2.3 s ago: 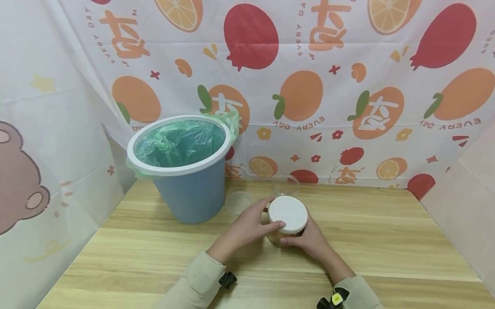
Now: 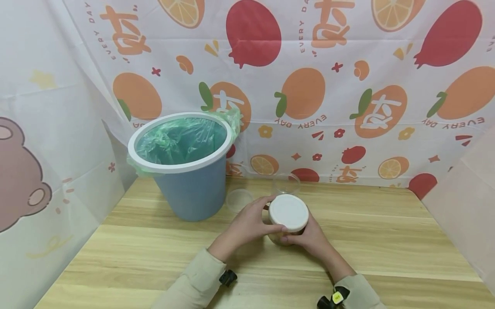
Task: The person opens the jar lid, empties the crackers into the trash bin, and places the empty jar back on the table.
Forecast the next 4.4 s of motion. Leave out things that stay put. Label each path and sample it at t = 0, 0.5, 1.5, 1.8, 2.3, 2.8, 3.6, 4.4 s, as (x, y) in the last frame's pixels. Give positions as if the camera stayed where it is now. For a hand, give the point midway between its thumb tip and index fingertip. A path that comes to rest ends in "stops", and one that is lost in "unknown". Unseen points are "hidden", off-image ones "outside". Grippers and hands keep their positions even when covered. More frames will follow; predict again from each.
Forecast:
white round jar lid: (289, 212) (289, 212) (289, 211) (289, 212) (289, 211) (290, 212) (288, 204) (267, 194)
left hand: (268, 212) (270, 211) (270, 211) (264, 213) (268, 212) (278, 211) (277, 205) (254, 193)

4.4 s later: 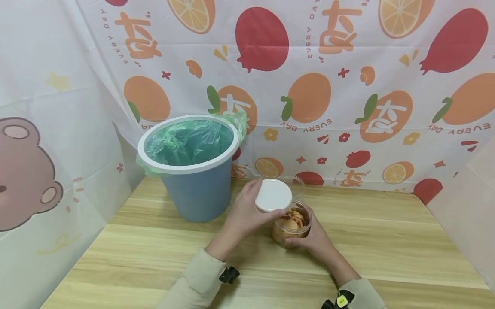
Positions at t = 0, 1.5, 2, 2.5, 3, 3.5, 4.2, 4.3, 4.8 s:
white round jar lid: (273, 196) (256, 210) (256, 221) (256, 226) (257, 225) stops
left hand: (260, 194) (244, 208) (244, 222) (243, 230) (243, 225) stops

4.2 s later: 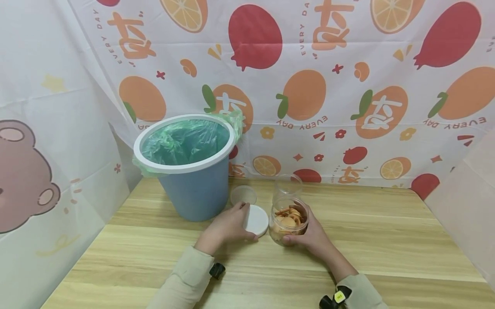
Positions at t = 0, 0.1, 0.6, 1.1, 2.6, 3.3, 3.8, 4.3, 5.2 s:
left hand: (240, 221) (240, 221) (240, 222) (240, 223) (243, 205) (233, 187) (189, 180) (136, 161) (115, 146)

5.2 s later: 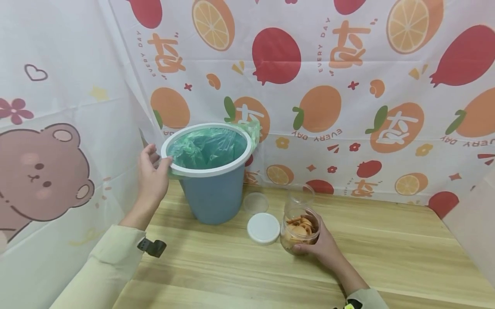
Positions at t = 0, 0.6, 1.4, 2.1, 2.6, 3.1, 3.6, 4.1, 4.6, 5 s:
clear plastic cracker jar: (300, 232) (300, 232) (305, 229) (290, 179) (276, 153) (261, 133) (251, 128) (249, 129) (241, 130) (236, 131)
pile of round orange crackers: (299, 229) (299, 231) (304, 229) (289, 180) (277, 155) (264, 139) (253, 133) (249, 134) (235, 140) (230, 141)
right hand: (287, 227) (287, 229) (296, 224) (277, 175) (262, 143) (245, 129) (236, 130) (230, 130) (225, 131) (220, 133)

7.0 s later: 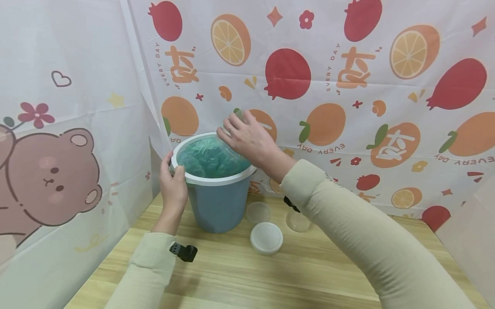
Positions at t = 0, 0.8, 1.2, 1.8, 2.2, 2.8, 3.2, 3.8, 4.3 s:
clear plastic cracker jar: (238, 142) (258, 139) (264, 140) (241, 140) (234, 140) (233, 136) (238, 132) (257, 117) (290, 139)
right hand: (219, 137) (245, 136) (252, 139) (220, 137) (208, 143) (211, 143) (218, 136) (239, 118) (278, 140)

